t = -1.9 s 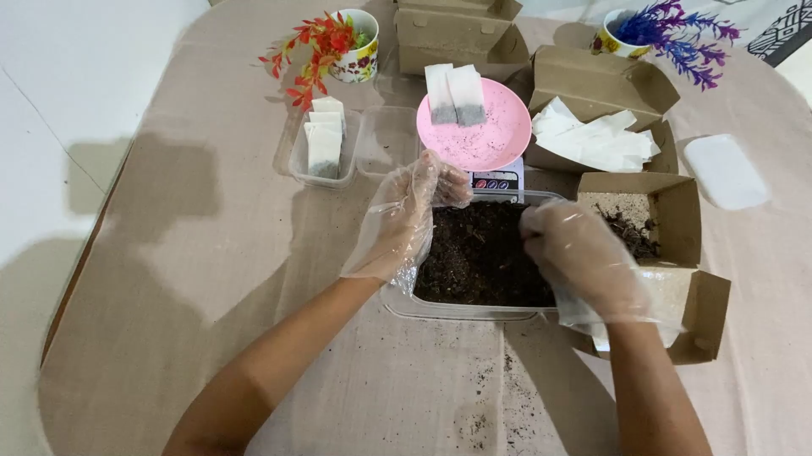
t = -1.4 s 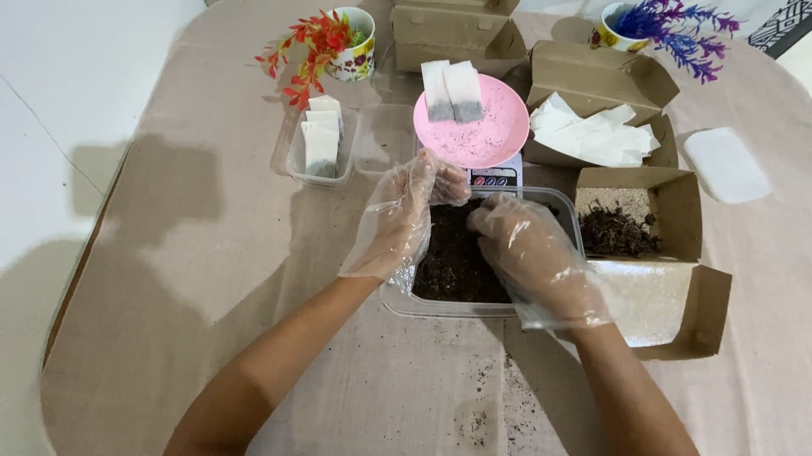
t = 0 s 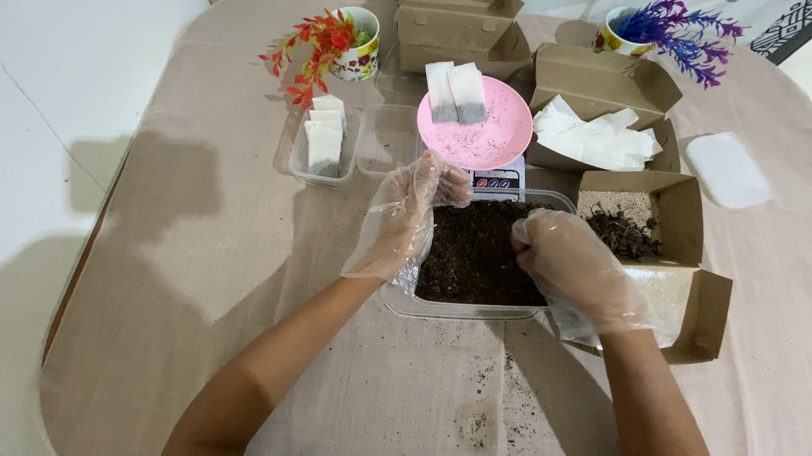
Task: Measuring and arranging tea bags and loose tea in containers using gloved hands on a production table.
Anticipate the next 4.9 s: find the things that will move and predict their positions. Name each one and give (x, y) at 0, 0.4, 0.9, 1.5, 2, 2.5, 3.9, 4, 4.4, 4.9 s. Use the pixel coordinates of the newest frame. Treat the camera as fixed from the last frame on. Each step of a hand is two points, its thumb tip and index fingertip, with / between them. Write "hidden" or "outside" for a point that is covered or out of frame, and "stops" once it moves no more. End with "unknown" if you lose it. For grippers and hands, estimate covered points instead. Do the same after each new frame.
right hand: (518, 255)/(513, 250) (519, 254)/(508, 246) (540, 240)/(527, 253) (620, 221)/(617, 215) (538, 255)/(537, 257) (546, 230)/(530, 249) (546, 241)/(545, 254) (558, 241)/(556, 253) (644, 221)/(681, 203) (537, 256)/(533, 252)

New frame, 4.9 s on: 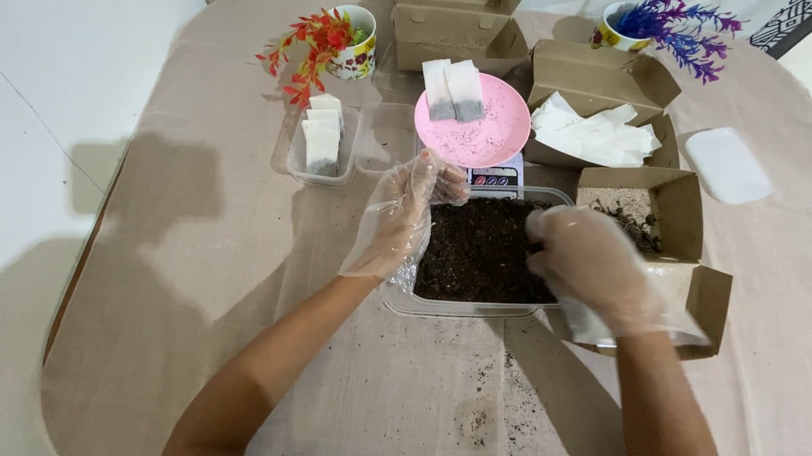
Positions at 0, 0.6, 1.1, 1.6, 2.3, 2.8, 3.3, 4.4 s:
right hand: (536, 254)/(532, 250) (591, 211)/(585, 215) (509, 251)/(496, 233) (488, 244)/(474, 240) (513, 258)/(501, 236) (523, 249)/(523, 265) (564, 241)/(547, 244) (572, 242)/(548, 243)

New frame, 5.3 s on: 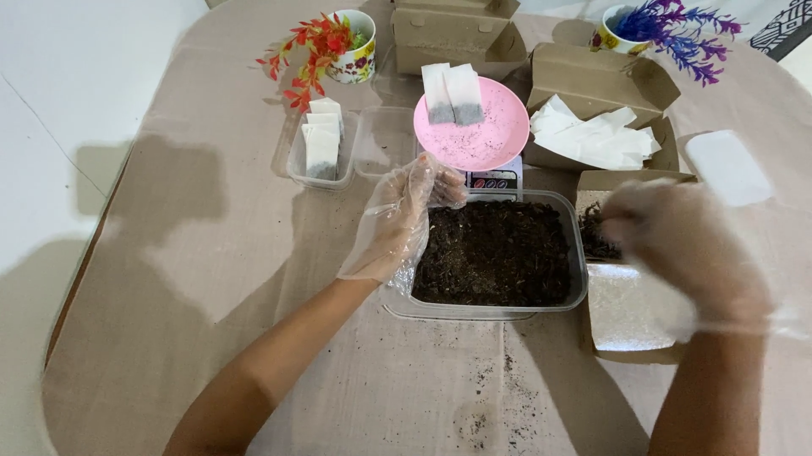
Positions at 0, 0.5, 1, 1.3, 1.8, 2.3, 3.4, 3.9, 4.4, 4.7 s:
right hand: (617, 225)/(612, 227) (547, 253)/(547, 246) (600, 224)/(594, 229) (660, 214)/(629, 210) (550, 241)/(551, 239) (564, 225)/(551, 231) (534, 225)/(530, 229) (567, 227)/(550, 233) (561, 250)/(540, 252) (569, 241)/(542, 239)

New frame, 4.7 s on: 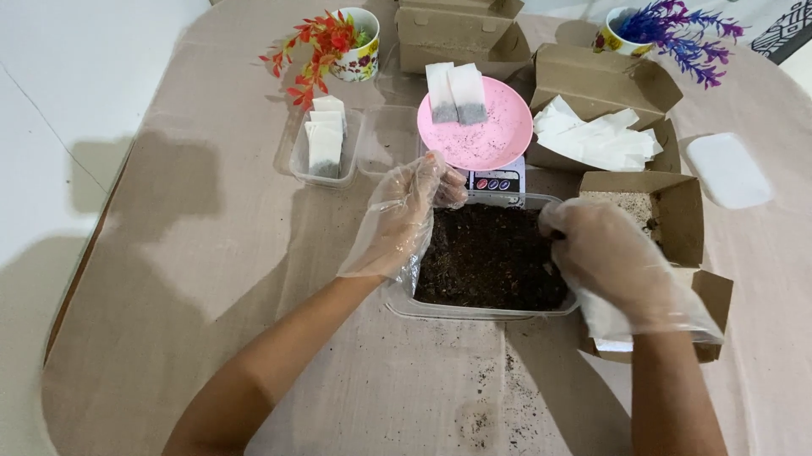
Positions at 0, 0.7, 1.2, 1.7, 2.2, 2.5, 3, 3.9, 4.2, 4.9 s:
left hand: (435, 160)/(458, 179) (437, 158)/(458, 181) (437, 157)/(460, 181) (440, 157)/(458, 182) (436, 157)/(459, 180) (432, 156)/(459, 177) (419, 147)/(461, 174) (415, 151)/(455, 179) (423, 152)/(459, 172) (422, 153)/(456, 172)
right hand: (572, 242)/(545, 240) (608, 219)/(597, 219) (587, 242)/(588, 250) (560, 258)/(548, 261) (635, 225)/(618, 215) (594, 195)/(582, 187) (426, 257)/(439, 243) (562, 229)/(515, 235) (462, 272)/(449, 250) (491, 261)/(477, 247)

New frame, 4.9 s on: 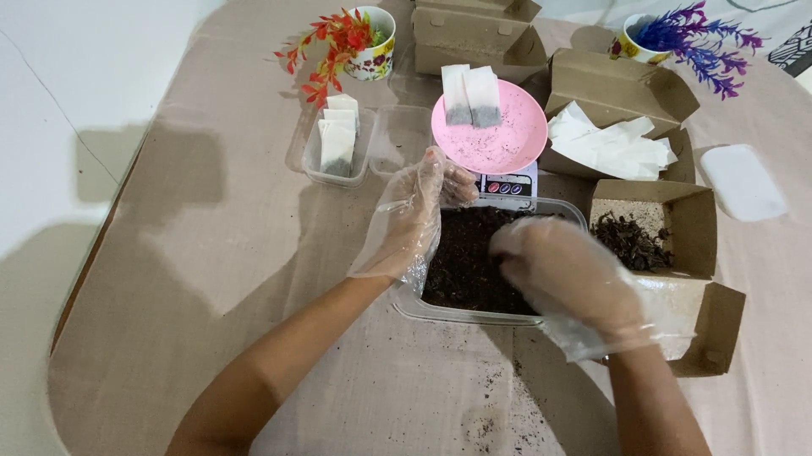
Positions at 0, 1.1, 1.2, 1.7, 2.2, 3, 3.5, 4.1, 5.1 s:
right hand: (502, 265)/(487, 251) (497, 252)/(480, 240) (499, 259)/(475, 241) (487, 256)/(474, 244) (466, 252)/(458, 250) (514, 257)/(495, 256) (489, 289)/(479, 265) (488, 256)/(475, 251) (487, 261)/(478, 251)

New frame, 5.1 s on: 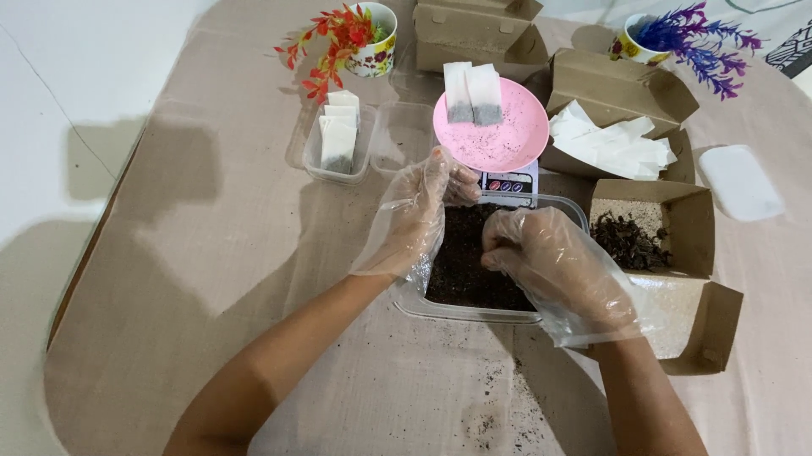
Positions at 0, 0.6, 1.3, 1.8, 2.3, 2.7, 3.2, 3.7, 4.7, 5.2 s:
left hand: (441, 148)/(474, 173) (440, 156)/(468, 178) (441, 153)/(470, 178) (443, 153)/(472, 175) (442, 150)/(470, 172) (444, 153)/(470, 175) (442, 156)/(475, 178) (443, 157)/(476, 181) (458, 165)/(478, 179) (469, 171)/(481, 180)
right hand: (489, 260)/(480, 250) (577, 211)/(570, 211) (525, 246)/(521, 234) (504, 246)/(496, 231) (512, 234)/(497, 225) (548, 241)/(518, 234) (541, 275)/(530, 288) (544, 267)/(530, 273) (623, 217)/(603, 221) (525, 256)/(510, 255)

